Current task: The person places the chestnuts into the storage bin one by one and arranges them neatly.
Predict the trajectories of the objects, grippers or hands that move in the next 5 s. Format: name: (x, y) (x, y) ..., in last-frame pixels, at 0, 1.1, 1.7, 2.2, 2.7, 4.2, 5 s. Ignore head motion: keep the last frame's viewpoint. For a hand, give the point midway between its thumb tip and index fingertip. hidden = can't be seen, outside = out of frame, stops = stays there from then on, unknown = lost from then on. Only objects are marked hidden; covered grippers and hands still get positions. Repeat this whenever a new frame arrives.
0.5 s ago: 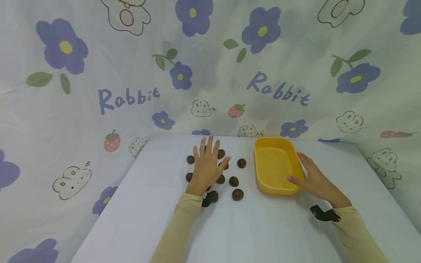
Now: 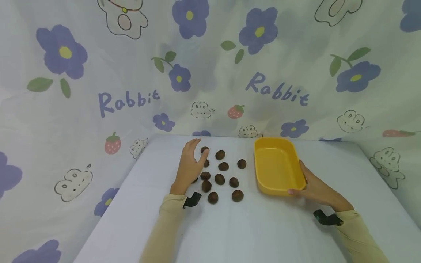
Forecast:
brown chestnut: hidden (192, 178) (193, 178) (194, 174) (205, 167) (259, 166) (277, 173)
left hand: (197, 145) (182, 175) (184, 179) (185, 176) (196, 170) (251, 168) (269, 176)

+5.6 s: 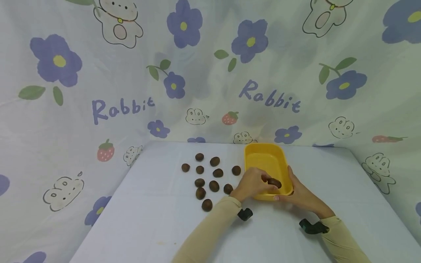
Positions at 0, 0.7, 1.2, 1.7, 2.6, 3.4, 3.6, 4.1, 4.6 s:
left hand: (268, 187) (269, 194) (269, 194) (270, 194) (231, 162) (177, 153) (175, 157) (175, 164) (177, 168)

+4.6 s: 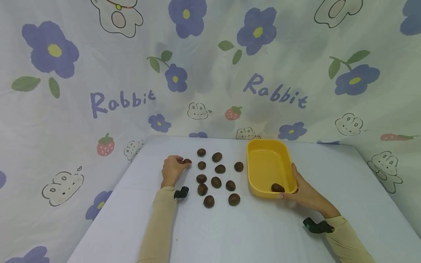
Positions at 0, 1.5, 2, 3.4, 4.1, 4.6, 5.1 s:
brown chestnut: (187, 163) (208, 153) (224, 156) (262, 175) (266, 180) (267, 185) (271, 187)
left hand: (178, 163) (200, 155) (216, 158) (255, 177) (259, 182) (261, 187) (264, 189)

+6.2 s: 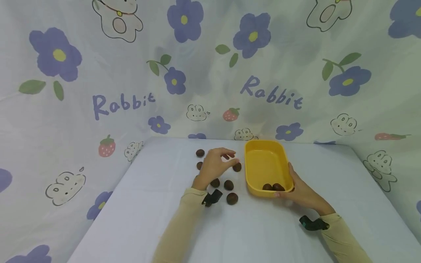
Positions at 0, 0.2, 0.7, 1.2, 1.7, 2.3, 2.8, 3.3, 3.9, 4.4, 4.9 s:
brown chestnut: (199, 166) (199, 166) (199, 166) (199, 166) (200, 166) (200, 165) (201, 161) (207, 158) (223, 157) (238, 165) (248, 172)
left hand: (231, 158) (211, 151) (189, 151) (191, 159) (193, 163) (193, 166) (194, 164) (200, 159) (216, 159) (231, 167) (241, 174)

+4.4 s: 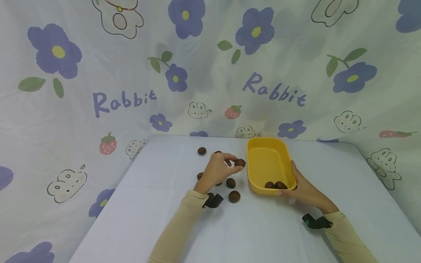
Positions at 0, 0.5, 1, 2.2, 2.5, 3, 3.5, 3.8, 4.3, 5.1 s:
brown chestnut: (241, 163) (251, 170) (257, 175) (262, 183) stops
left hand: (234, 165) (244, 172) (251, 178) (254, 185) (254, 186) (253, 177) (218, 146) (201, 139) (194, 141) (193, 152)

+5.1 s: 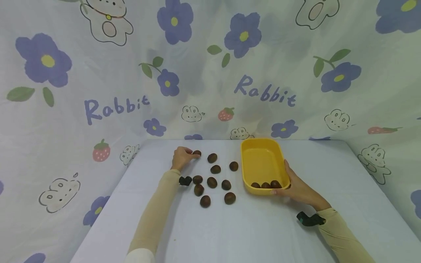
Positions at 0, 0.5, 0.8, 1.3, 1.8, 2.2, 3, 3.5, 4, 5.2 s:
brown chestnut: (197, 153) (197, 153) (197, 154) (199, 153) (199, 153) (198, 154) (212, 150) (229, 154) (244, 162) (253, 174)
left hand: (188, 155) (188, 156) (189, 155) (189, 155) (192, 155) (190, 155) (203, 152) (221, 155) (237, 163) (246, 175)

